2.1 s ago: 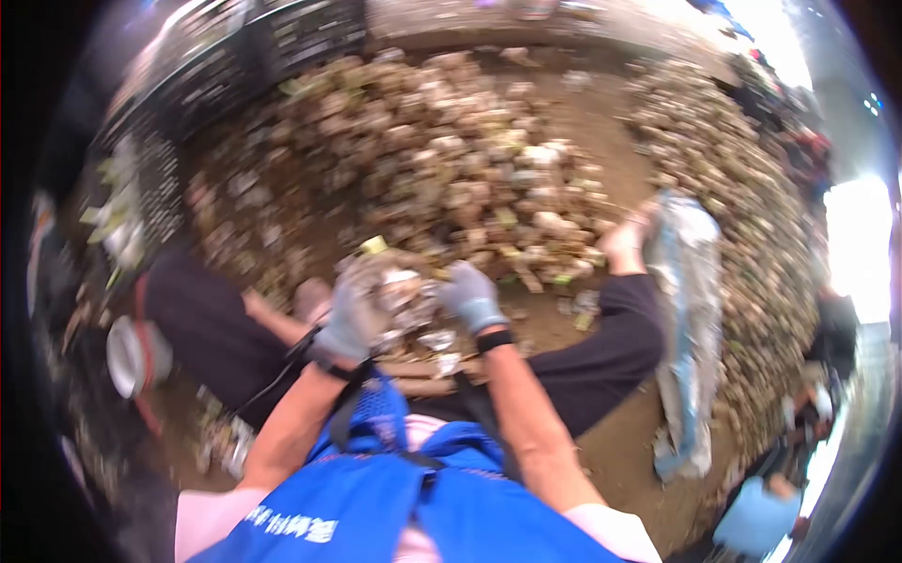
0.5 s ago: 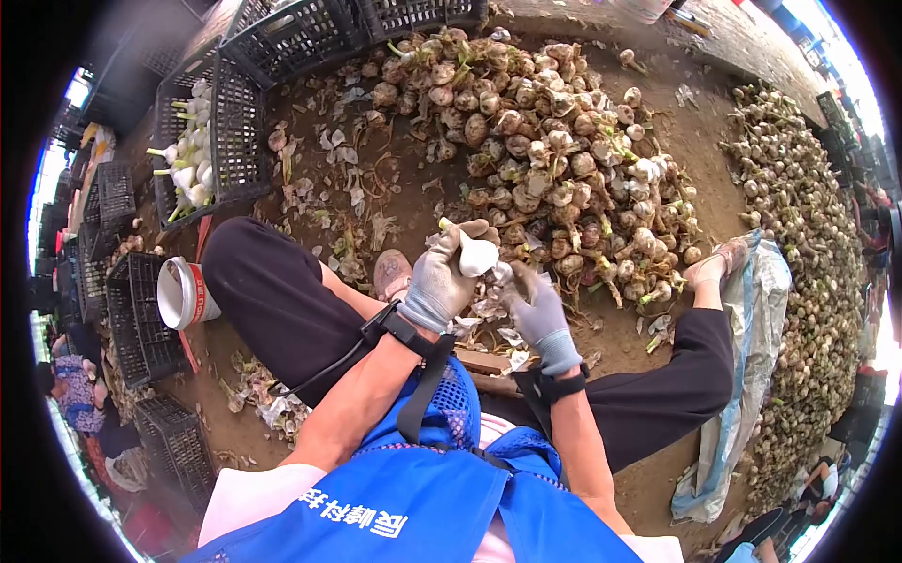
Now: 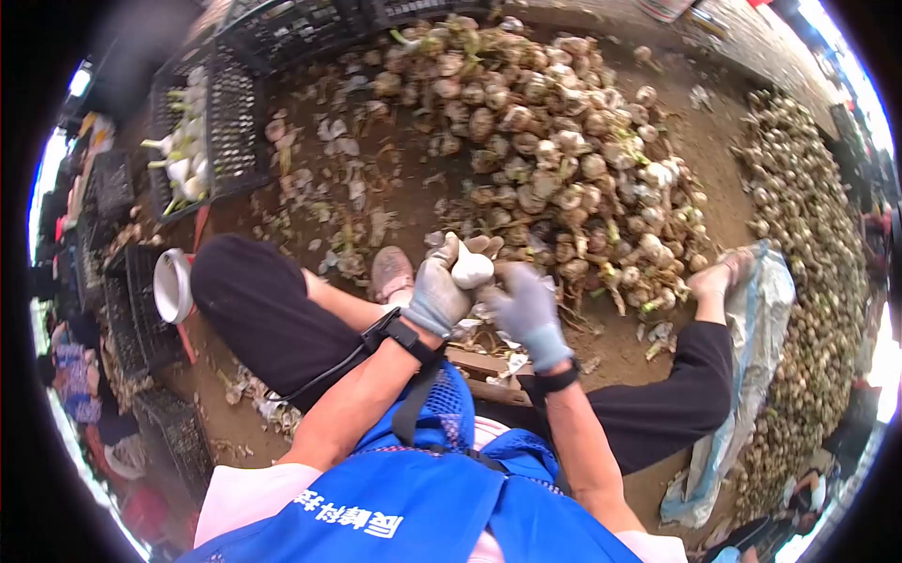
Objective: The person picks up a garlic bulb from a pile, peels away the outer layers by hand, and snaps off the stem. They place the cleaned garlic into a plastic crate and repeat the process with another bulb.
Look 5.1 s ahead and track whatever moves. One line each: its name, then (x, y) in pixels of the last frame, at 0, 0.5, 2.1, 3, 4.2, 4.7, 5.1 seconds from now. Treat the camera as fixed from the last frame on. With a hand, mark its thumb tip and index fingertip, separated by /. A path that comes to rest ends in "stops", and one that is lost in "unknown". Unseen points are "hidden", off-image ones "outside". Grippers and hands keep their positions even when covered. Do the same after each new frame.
garlic bulb with short stem: (472, 269) (314, 53) hidden hidden hidden hidden hidden
garlic bulb with green stem: hidden hidden (529, 294) (521, 296) (499, 290) (470, 270) (462, 260)
left hand: (441, 234)/(472, 238) (281, 73)/(321, 55) (523, 291)/(533, 276) (502, 268)/(523, 270) (511, 280)/(510, 276) (442, 231)/(473, 237) (445, 234)/(457, 237)
right hand: (489, 290)/(497, 274) (587, 274)/(600, 269) (538, 317)/(532, 304) (547, 313)/(538, 304) (516, 301)/(528, 274) (471, 366)/(477, 364) (569, 289)/(566, 280)

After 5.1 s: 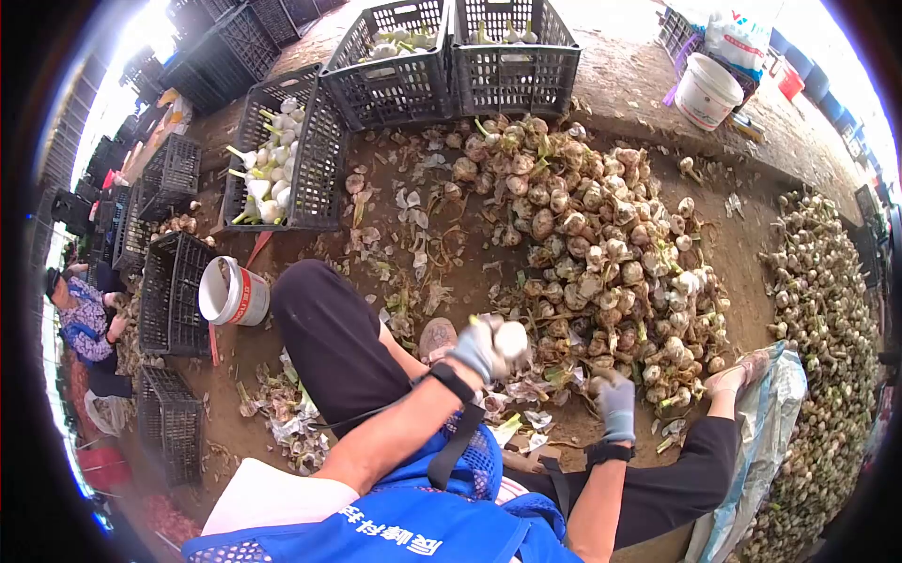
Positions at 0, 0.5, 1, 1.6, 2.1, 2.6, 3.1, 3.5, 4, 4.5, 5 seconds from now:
garlic bulb with long green stem: hidden hidden (579, 364) (543, 380) (533, 369) (556, 368) (531, 354) (542, 366) (548, 358) (548, 360) (534, 369)
left hand: (498, 314)/(508, 319) (466, 216)/(488, 214) (538, 340)/(547, 359) (541, 354)/(554, 350) (532, 343)/(543, 350) (563, 364)/(566, 353) (517, 323)/(549, 342) (534, 344)/(550, 351) (559, 358)/(559, 346) (564, 367)/(554, 348) (525, 332)/(540, 363)
right hand: (597, 377)/(595, 370) (595, 362)/(617, 355) (578, 368)/(595, 349) (571, 376)/(565, 371) (559, 376)/(555, 374) (567, 388)/(561, 379) (584, 386)/(586, 368) (564, 382)/(557, 372) (579, 364)/(573, 356) (570, 375)/(563, 367) (560, 375)/(557, 368)

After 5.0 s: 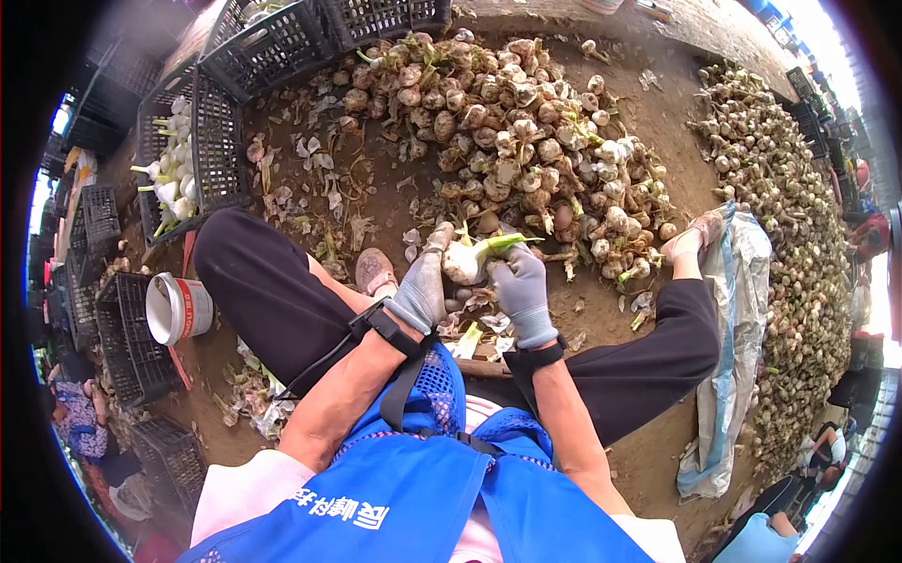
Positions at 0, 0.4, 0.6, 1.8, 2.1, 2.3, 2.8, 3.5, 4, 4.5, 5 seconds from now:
garlic bulb with long green stem: (464, 262) (469, 254) (463, 254) (483, 258) (480, 256) (478, 246) (468, 247) (475, 248) (472, 255) (379, 76) hidden
left hand: (441, 223)/(468, 253) (481, 248)/(471, 221) (456, 231)/(472, 241) (477, 226)/(486, 232) (463, 244)/(473, 234) (460, 242)/(470, 228) (453, 242)/(460, 227) (467, 251)/(474, 232) (459, 246)/(464, 242) (421, 248)/(430, 250) (460, 235)/(472, 251)
right hand: (495, 263)/(489, 256) (494, 278)/(480, 269) (490, 278)/(481, 266) (496, 279)/(503, 260) (505, 268)/(500, 255) (516, 266)/(512, 254) (494, 260)/(494, 250) (489, 266)/(507, 236) (480, 278)/(491, 228) (412, 91)/(390, 83) (610, 233)/(629, 232)

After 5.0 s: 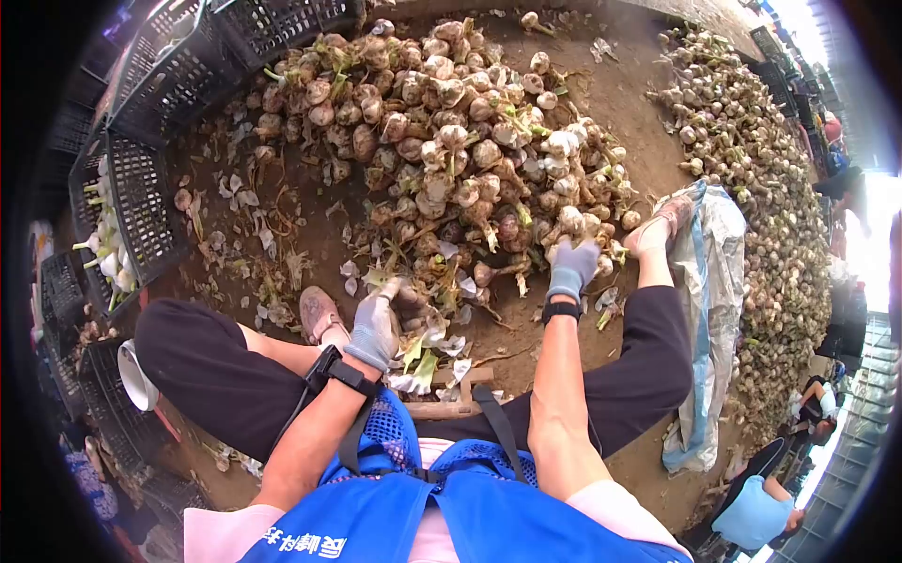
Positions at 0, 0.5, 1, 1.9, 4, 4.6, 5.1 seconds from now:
garlic bulb with thick green stem: (571, 228) (444, 300) (399, 300) (411, 310) (404, 317) (421, 326) (414, 304)
left hand: (391, 276)/(407, 292) (423, 272)/(427, 256) (394, 314)/(397, 271) (377, 295)/(404, 292) (372, 296)/(401, 299) (433, 348)/(398, 295) (414, 309)/(397, 276)
right hand: (564, 239)/(586, 234) (452, 311)/(442, 283) (432, 301)/(427, 292) (437, 307)/(430, 303) (436, 312)/(429, 299) (450, 331)/(442, 321) (441, 323)/(432, 309)

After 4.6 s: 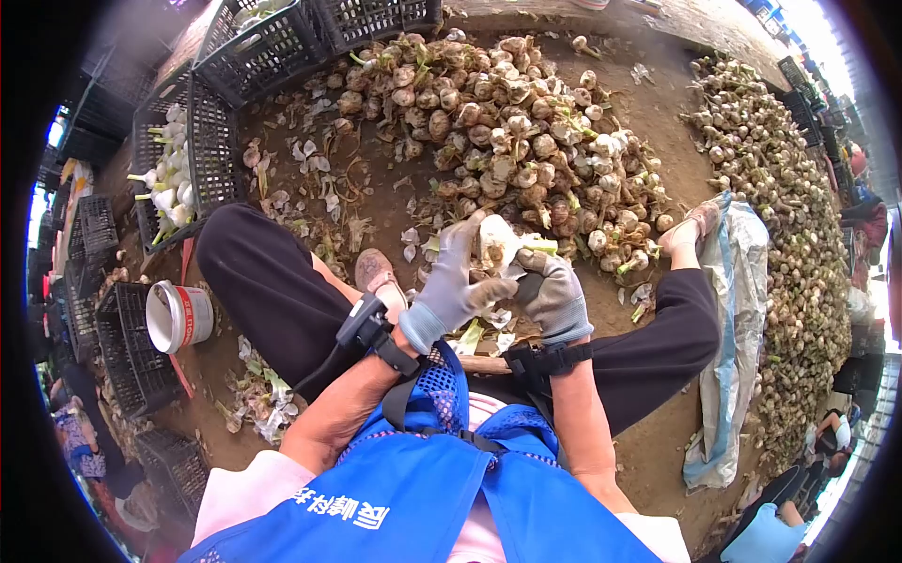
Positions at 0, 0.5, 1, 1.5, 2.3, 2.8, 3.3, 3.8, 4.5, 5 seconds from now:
garlic bulb with thick green stem: (498, 245) (484, 242) (482, 257) (481, 245) (456, 242) (461, 237) (461, 243) (463, 243) (185, 100) hidden
left hand: (506, 266)/(483, 213) (485, 245)/(473, 218) (470, 226)/(477, 224) (478, 224)/(491, 219) (437, 218)/(465, 216) (434, 221)/(444, 216) (440, 226)/(438, 225) (453, 225)/(449, 226) (200, 132)/(223, 109) (475, 238)/(493, 252)
right hand: (521, 254)/(515, 245) (506, 263)/(499, 250) (538, 253)/(533, 243) (513, 250)/(503, 238) (509, 268)/(511, 235) (523, 257)/(516, 247) (521, 236)/(510, 230) (473, 259)/(481, 259) (619, 233)/(620, 234) (578, 224)/(584, 211)

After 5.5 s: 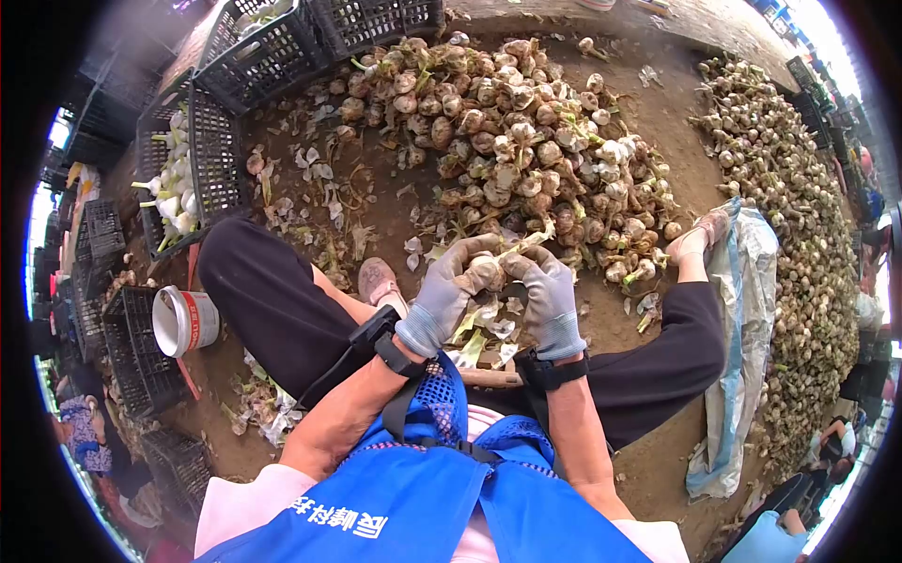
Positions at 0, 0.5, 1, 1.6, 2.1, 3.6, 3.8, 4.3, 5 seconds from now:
small garlic bulb with stem: (486, 270) (487, 274) (471, 274) (477, 277) (492, 280) (475, 270) (472, 279) (463, 268) hidden
left hand: (490, 260)/(498, 247) (491, 269)/(492, 255) (454, 254)/(474, 262) (455, 251)/(481, 271) (480, 259)/(501, 259) (474, 250)/(469, 253) (477, 254)/(475, 258) (464, 243)/(474, 244) (427, 248)/(439, 249)
right hand: (513, 255)/(508, 248) (523, 276)/(515, 257) (499, 276)/(492, 260) (505, 285)/(493, 269) (527, 281)/(509, 266) (491, 278)/(489, 260) (492, 283)/(488, 269) (470, 282)/(472, 238) (430, 123)/(433, 110)

